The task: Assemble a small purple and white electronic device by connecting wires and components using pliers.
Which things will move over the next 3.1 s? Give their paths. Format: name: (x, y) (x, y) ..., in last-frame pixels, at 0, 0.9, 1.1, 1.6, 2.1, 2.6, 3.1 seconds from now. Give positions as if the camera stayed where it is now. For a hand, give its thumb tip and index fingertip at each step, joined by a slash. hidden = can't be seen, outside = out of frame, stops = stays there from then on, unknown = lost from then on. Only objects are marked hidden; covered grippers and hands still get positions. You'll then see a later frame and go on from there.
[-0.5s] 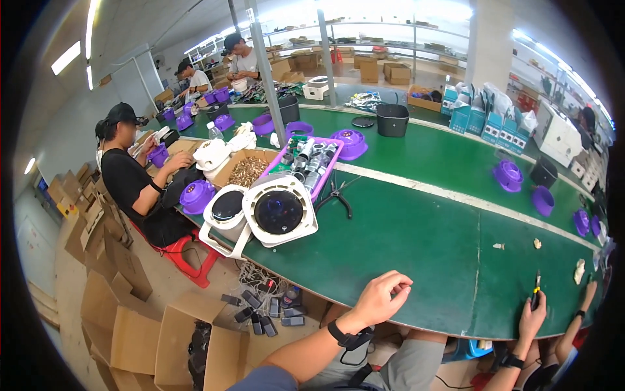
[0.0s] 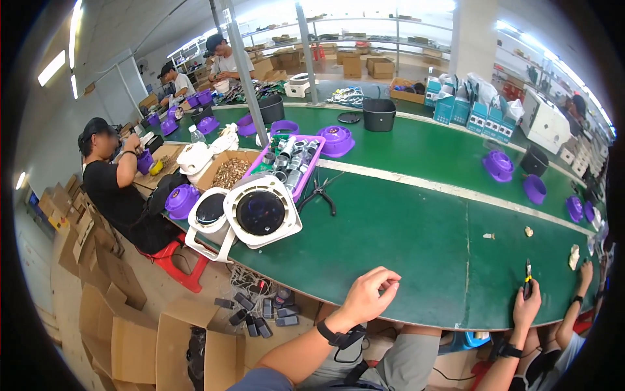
black and yellow cutting pliers: (527, 279) (540, 279) (546, 278) (543, 274) stops
right hand: (524, 290)/(531, 280) (535, 285)/(535, 282) stops

